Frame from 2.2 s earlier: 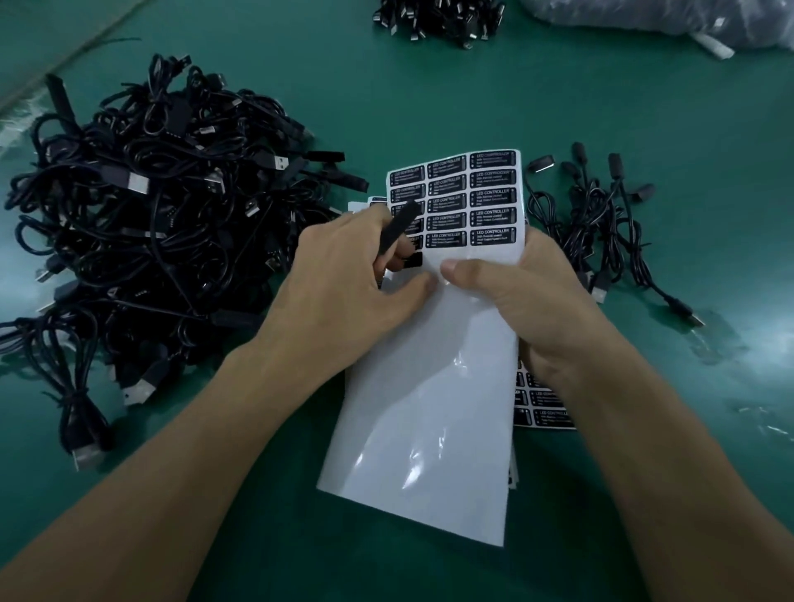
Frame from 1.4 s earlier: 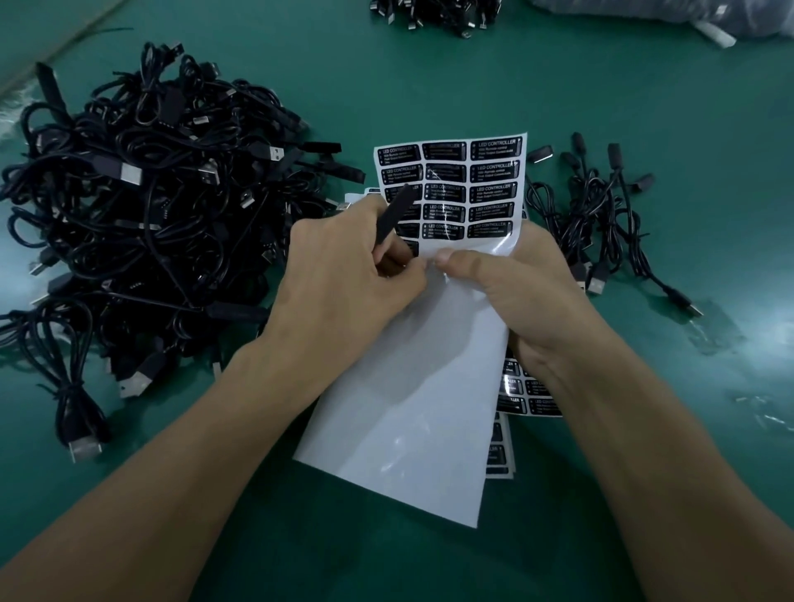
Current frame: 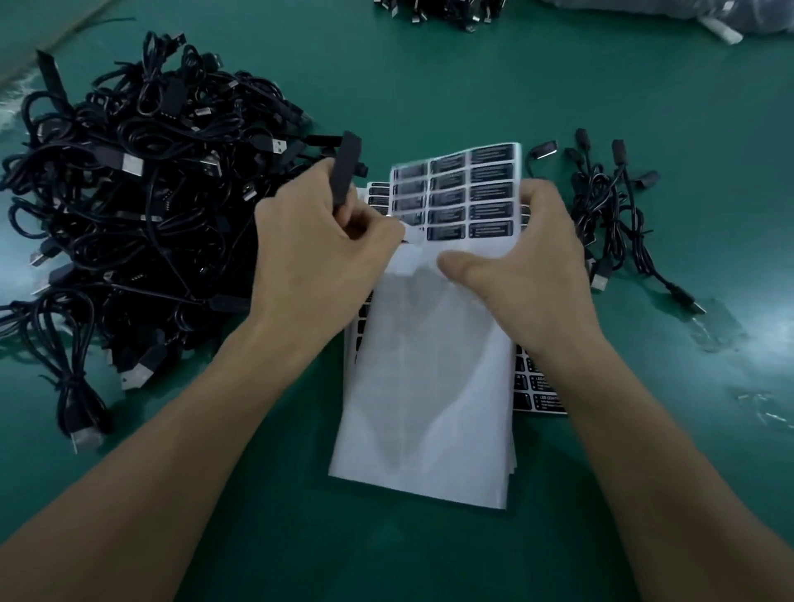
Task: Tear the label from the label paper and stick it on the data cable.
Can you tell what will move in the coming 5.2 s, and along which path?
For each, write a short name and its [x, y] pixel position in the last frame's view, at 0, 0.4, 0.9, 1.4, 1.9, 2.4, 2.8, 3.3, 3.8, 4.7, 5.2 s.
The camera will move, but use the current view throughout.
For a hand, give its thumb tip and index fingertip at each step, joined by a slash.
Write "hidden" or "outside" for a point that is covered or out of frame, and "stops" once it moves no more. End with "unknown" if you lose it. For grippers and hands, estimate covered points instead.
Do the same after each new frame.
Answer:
black USB cable: [342, 181] [349, 185] [351, 185] [421, 189] [437, 230] [432, 231] [431, 233] [430, 235] [429, 238] [433, 239] [433, 229]
small black label: [411, 233] [422, 240] [424, 232] [450, 190] [446, 200] [442, 209] [440, 213] stops
left hand: [379, 221]/[336, 227] [405, 236]/[345, 228] [405, 208]/[361, 237] [414, 203]/[433, 237] [435, 245]/[436, 233] [420, 242]/[436, 230] [419, 246]/[437, 231] [421, 246]/[436, 232] [420, 249]/[432, 235] [426, 253]/[441, 239] [438, 246]/[447, 247]
right hand: [440, 254]/[485, 198] [414, 255]/[440, 221] [428, 239]/[424, 243] [454, 202]/[456, 204] [449, 210]/[449, 208] [447, 218]/[444, 217] [446, 220]/[450, 218] [443, 221]/[447, 221] [443, 224]/[452, 222] [443, 222]/[449, 224] [444, 227]/[447, 228]

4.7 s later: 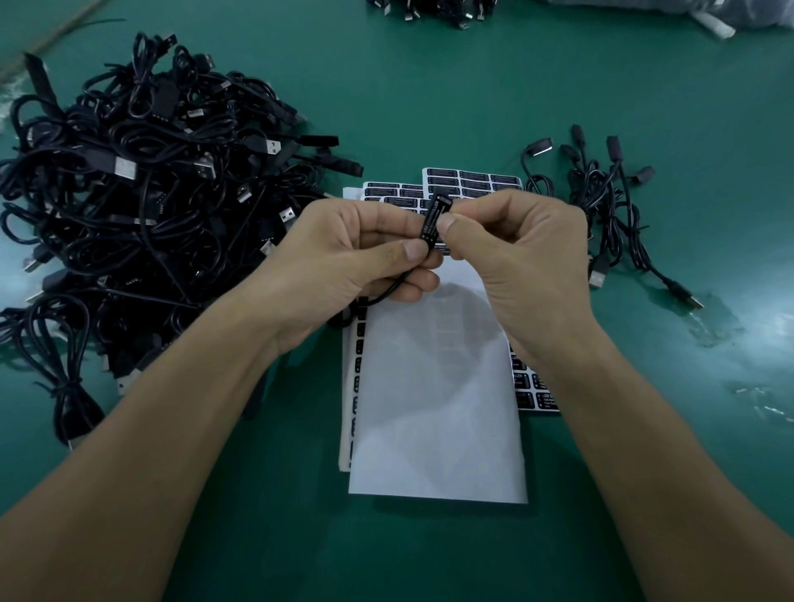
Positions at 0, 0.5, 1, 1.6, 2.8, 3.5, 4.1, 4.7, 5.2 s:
black USB cable: [428, 238] [429, 229] [425, 226] [436, 207] [371, 220] [600, 215] stops
black USB cable: hidden hidden hidden hidden hidden [349, 223] [281, 136] [306, 205] [393, 228]
small black label: [434, 217] [433, 214] [431, 213] [440, 202] [339, 157] hidden hidden hidden hidden
left hand: [422, 253]/[436, 238] [434, 246]/[443, 247] [426, 243]/[435, 250] [426, 241]/[437, 245] [297, 106]/[344, 145] [363, 220]/[339, 204] [296, 118]/[296, 128] [216, 103]/[222, 132] [360, 152]/[364, 122]
right hand: [439, 221]/[444, 224] [439, 226]/[443, 227] [437, 223]/[438, 224] [422, 220]/[450, 193] [374, 255]/[373, 270] [646, 155]/[644, 154] [386, 255]/[397, 222] [359, 283]/[367, 287] [443, 222]/[423, 197]

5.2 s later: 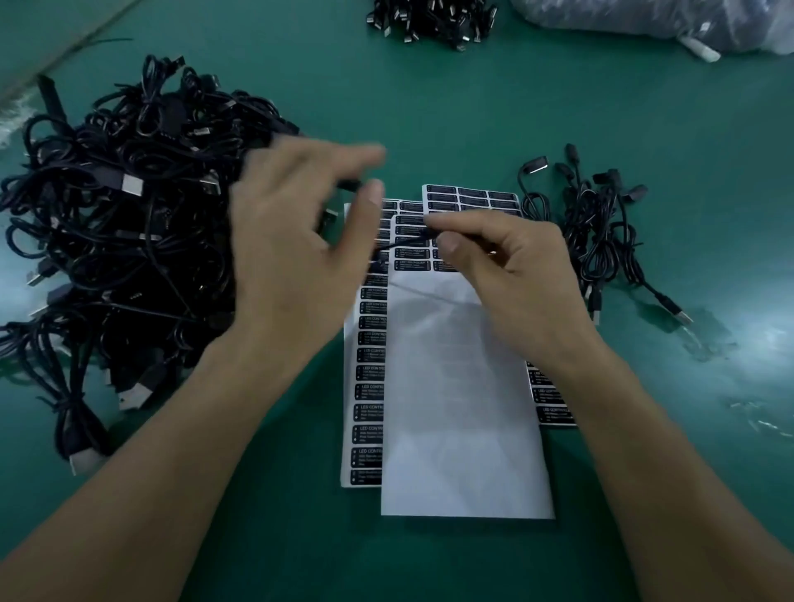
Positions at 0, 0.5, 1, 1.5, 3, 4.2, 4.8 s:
white backing sheet with black labels: [457, 356] [457, 356] [451, 372] [457, 366] [437, 386] [459, 434] [459, 434]
black USB cable: [395, 245] [432, 242] [416, 228] [415, 226] [367, 214] [358, 209] [431, 226]
small black label: hidden hidden hidden hidden [435, 254] [435, 245] [443, 212]
left hand: [365, 173]/[368, 144] [420, 243]/[414, 264] [412, 236]/[404, 255] [407, 236]/[394, 257] [417, 258]/[372, 245] [421, 219]/[374, 243] [430, 232]/[433, 249]
right hand: [444, 239]/[424, 215] [460, 230]/[487, 207] [411, 289]/[441, 210] [451, 260]/[460, 214] [445, 258]/[449, 246] [431, 260]/[430, 272] [444, 225]/[444, 225]

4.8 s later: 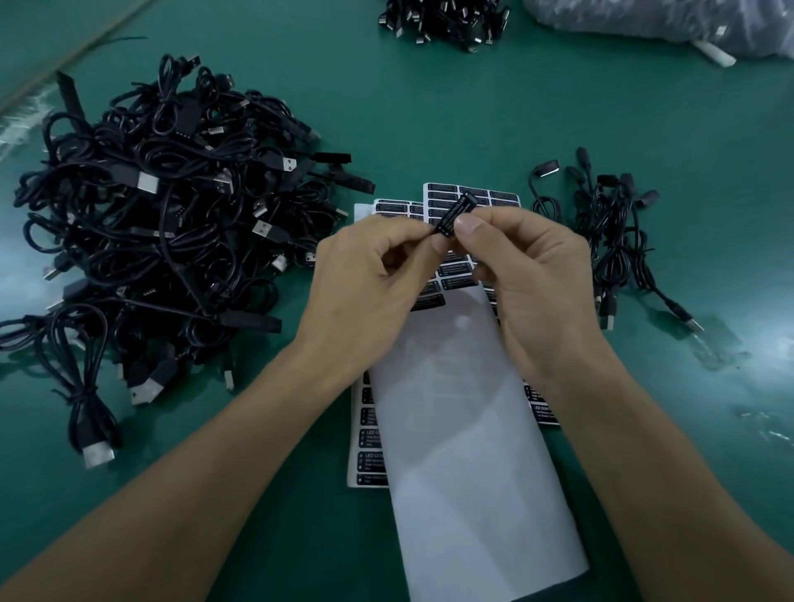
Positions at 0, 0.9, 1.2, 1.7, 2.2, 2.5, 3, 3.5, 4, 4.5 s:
black USB cable: [443, 227] [439, 233] [438, 239] [439, 240] [440, 241] [440, 243] [443, 245] [442, 237] [458, 223] [451, 241]
small black label: [457, 213] [453, 223] [452, 224] [451, 223] [450, 224] [450, 225] [450, 228] [447, 226] [463, 218] [458, 235]
left hand: [442, 234]/[444, 251] [450, 249]/[452, 236] [450, 259]/[452, 239] [451, 258]/[452, 239] [452, 259]/[451, 244] [453, 261]/[451, 244] [455, 261]/[453, 250] [430, 243]/[445, 252] [444, 241]/[453, 247] [457, 249]/[468, 255]
right hand: [457, 227]/[458, 227] [455, 233]/[451, 232] [453, 233]/[449, 232] [452, 232]/[448, 233] [451, 231]/[446, 232] [453, 230]/[449, 231] [452, 233]/[450, 234] [446, 235]/[450, 237] [443, 229]/[457, 206] [482, 200]/[451, 231]

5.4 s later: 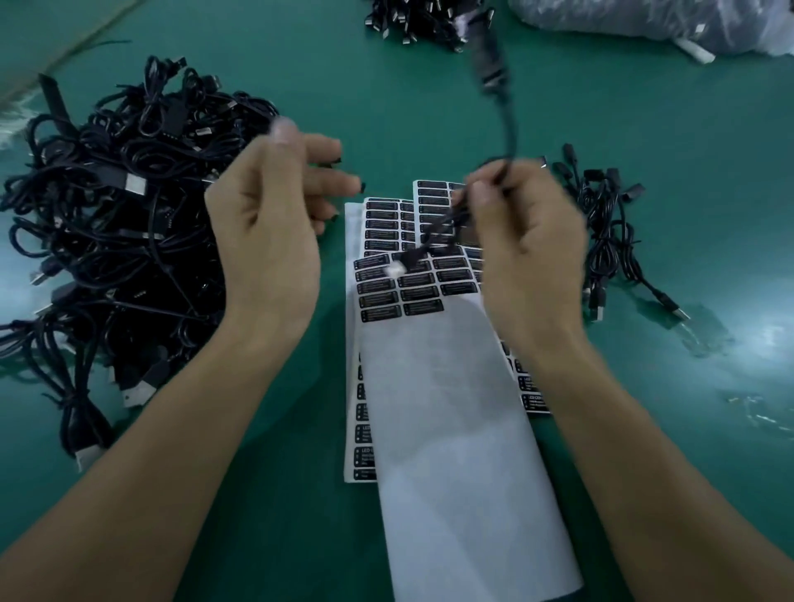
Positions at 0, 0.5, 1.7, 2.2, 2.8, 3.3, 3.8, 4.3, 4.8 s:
white backing sheet with black labels: [449, 417] [449, 417] [442, 396] [453, 379] [439, 382] [411, 384] [424, 376] [420, 376] [425, 384]
black USB cable: [494, 176] [597, 208] stops
black USB cable: [343, 182] [343, 182] [363, 127] [408, 209] [414, 245] [420, 239] [414, 252] [385, 252] [414, 226]
small black label: [423, 307] [423, 307] [423, 292] [426, 286] [430, 277] [425, 272] [425, 263] [424, 250] [426, 254]
left hand: [281, 131]/[342, 160] [313, 237]/[302, 184] [332, 114]/[339, 126] [442, 228]/[447, 206] [416, 256]/[396, 258] [396, 257]/[425, 249] [427, 264]/[430, 259] [414, 250]/[426, 258] [415, 232]/[435, 237]
right hand: [478, 188]/[460, 185] [625, 169]/[655, 130] [394, 289]/[436, 218] [408, 277]/[462, 214] [450, 241]/[479, 194] [457, 265]/[455, 188] [441, 255]/[459, 191] [449, 254]/[459, 193] [413, 258]/[438, 259]

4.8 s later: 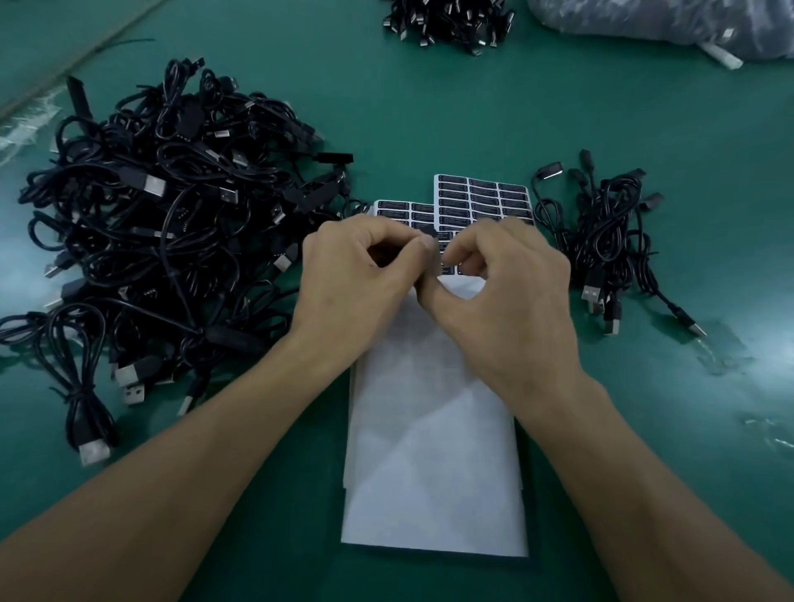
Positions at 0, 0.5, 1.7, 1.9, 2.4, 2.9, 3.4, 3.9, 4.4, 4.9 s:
black USB cable: [423, 233] [427, 221] [449, 233] [447, 236] [445, 240] stops
small black label: [434, 261] [459, 238] [468, 211] [466, 213] [459, 224] [457, 223] [456, 226] stops
left hand: [424, 238]/[444, 245] [422, 237]/[444, 227] [445, 243]/[454, 269] [441, 251]/[455, 268] [448, 259]/[461, 236] [447, 261]/[458, 241] stops
right hand: [422, 265]/[447, 267] [459, 245]/[455, 258] [462, 229]/[464, 231] [460, 231]/[461, 234] [454, 239]/[455, 239] [454, 239]/[453, 243] [453, 242]/[451, 248] stops

